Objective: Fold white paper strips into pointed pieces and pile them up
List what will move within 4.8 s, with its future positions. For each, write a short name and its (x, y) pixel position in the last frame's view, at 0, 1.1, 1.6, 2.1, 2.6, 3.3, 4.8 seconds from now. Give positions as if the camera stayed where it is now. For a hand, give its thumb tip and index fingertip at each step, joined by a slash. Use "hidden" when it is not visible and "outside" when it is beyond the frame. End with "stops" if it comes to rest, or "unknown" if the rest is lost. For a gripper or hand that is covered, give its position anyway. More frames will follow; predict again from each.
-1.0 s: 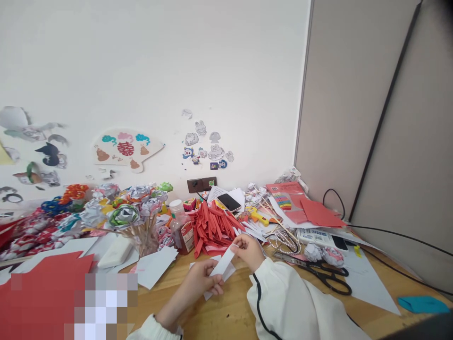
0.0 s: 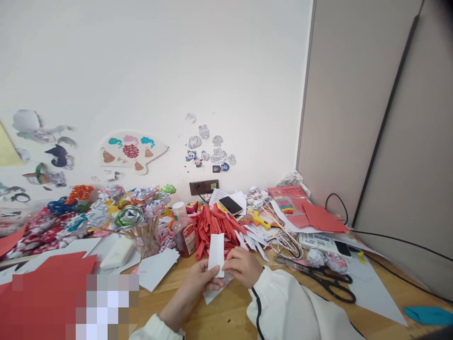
left hand: (221, 265)/(221, 268) (229, 273)/(227, 271) (226, 280)/(222, 248) (220, 278)/(221, 278) (224, 265)/(219, 268) (222, 263)/(215, 259) (220, 261)/(218, 265)
right hand: (226, 270)/(222, 272) (226, 267)/(226, 267) (228, 267)/(228, 258) (226, 267)/(226, 259) (226, 267)/(225, 258) (219, 271)/(222, 258) (235, 254)/(228, 251)

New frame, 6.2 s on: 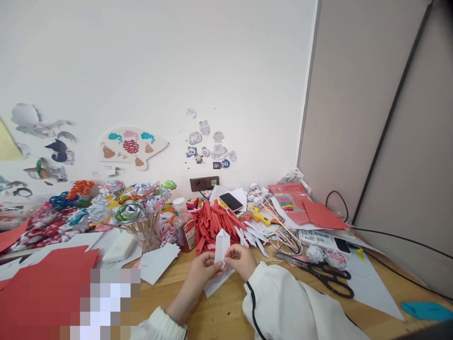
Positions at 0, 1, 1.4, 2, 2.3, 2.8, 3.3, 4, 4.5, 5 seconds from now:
left hand: (225, 262)/(222, 260) (224, 267)/(217, 239) (222, 273)/(224, 272) (225, 259)/(220, 260) (224, 258)/(222, 262) (224, 255)/(221, 261) (225, 254)/(221, 254) (226, 254)/(222, 248) (223, 252)/(216, 239) (215, 248)/(213, 249)
right hand: (225, 260)/(226, 258) (228, 259)/(228, 250) (226, 261)/(227, 253) (227, 261)/(226, 252) (227, 258)/(227, 252) (227, 258)/(226, 252) (226, 257)/(226, 251) (224, 264)/(223, 252) (224, 267)/(223, 245) (229, 260)/(228, 260)

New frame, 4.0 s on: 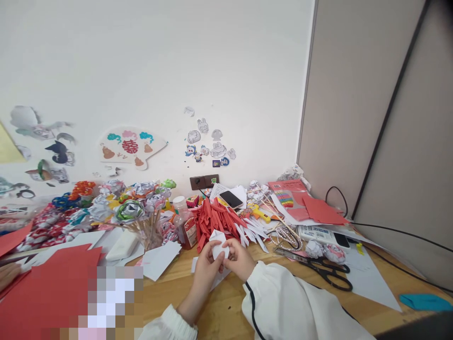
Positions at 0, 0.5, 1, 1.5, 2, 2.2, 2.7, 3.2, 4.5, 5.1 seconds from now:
white paper strip: (219, 246) (219, 248) (220, 250) (226, 252) (225, 248) (225, 250) (224, 253) (225, 256) (225, 261) (226, 265)
left hand: (226, 251)/(222, 245) (223, 249)/(217, 236) (215, 245)/(213, 246) (217, 248)/(219, 248) (217, 248)/(215, 250) (218, 249)/(218, 246) (218, 250)/(219, 247) (221, 252)/(223, 251) (224, 256)/(222, 255) (225, 258)/(225, 264)
right hand: (224, 261)/(224, 248) (225, 263)/(223, 242) (230, 256)/(228, 256) (236, 245)/(237, 248) (232, 246)/(232, 244) (233, 246)/(231, 242) (234, 246)/(231, 244) (233, 250)/(229, 245) (229, 257)/(227, 254) (225, 260)/(225, 262)

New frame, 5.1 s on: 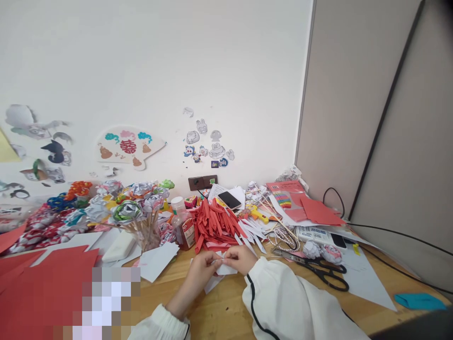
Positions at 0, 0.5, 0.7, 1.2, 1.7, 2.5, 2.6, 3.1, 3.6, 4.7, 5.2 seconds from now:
white paper strip: (224, 265) (226, 263) (223, 261) (231, 272) (229, 284) (223, 253) (224, 253) (222, 255) (224, 254) (225, 259) (223, 259)
left hand: (223, 259)/(223, 264) (223, 259)/(221, 263) (220, 258)/(218, 262) (226, 282)/(223, 283) (231, 269)/(228, 271) (217, 252)/(216, 249) (217, 254)/(217, 250) (216, 253)/(214, 253) (217, 252)/(218, 254) (221, 254)/(219, 258) (221, 257)/(220, 256)
right hand: (223, 261)/(223, 262) (231, 256)/(231, 258) (232, 253)/(230, 256) (231, 250)/(227, 249) (224, 260)/(218, 253) (230, 251)/(229, 252) (231, 249)/(229, 249) (231, 248)/(230, 248) (234, 250)/(229, 252) (229, 256)/(227, 257) (231, 257)/(224, 254)

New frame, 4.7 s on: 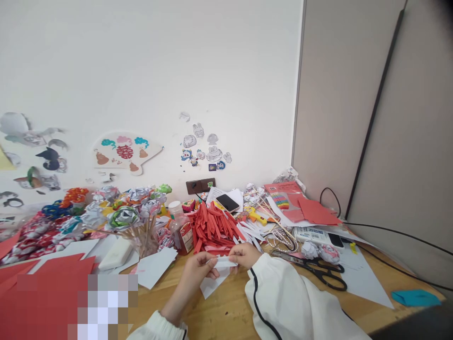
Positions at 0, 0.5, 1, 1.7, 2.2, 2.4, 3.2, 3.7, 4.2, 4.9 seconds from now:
white paper strip: (224, 263) (222, 263) (221, 263) (221, 262) (222, 263) (221, 263) (221, 256) (220, 256) (218, 256) (220, 252)
left hand: (219, 258)/(218, 261) (220, 261)/(219, 259) (215, 260)/(216, 260) (218, 260)/(217, 267) (224, 268)/(225, 272) (222, 268)/(221, 274) (219, 261)/(215, 255) (216, 257)/(211, 254) (212, 257)/(208, 252) (209, 255)/(208, 249)
right hand: (228, 259)/(227, 261) (231, 261)/(223, 257) (226, 269)/(220, 262) (227, 264)/(226, 262) (224, 269)/(222, 259) (226, 267)/(225, 268) (229, 256)/(229, 257) (228, 255)/(229, 257) (230, 258)/(229, 256) (233, 252)/(233, 254)

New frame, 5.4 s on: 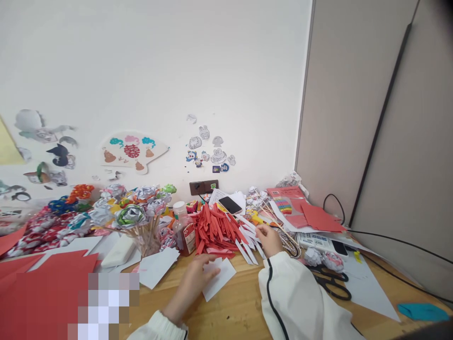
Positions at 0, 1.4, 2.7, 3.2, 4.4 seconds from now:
white paper strip: (219, 279) (218, 281) (224, 270) (223, 271) (228, 257)
left hand: (217, 270)/(217, 258) (229, 268)/(230, 272) (226, 263)/(226, 278) (226, 265)/(225, 275) (224, 265)/(220, 270)
right hand: (257, 230)/(254, 232) (226, 267)/(225, 264) (228, 257)/(231, 258) (229, 255)/(231, 257) (236, 244)/(238, 247)

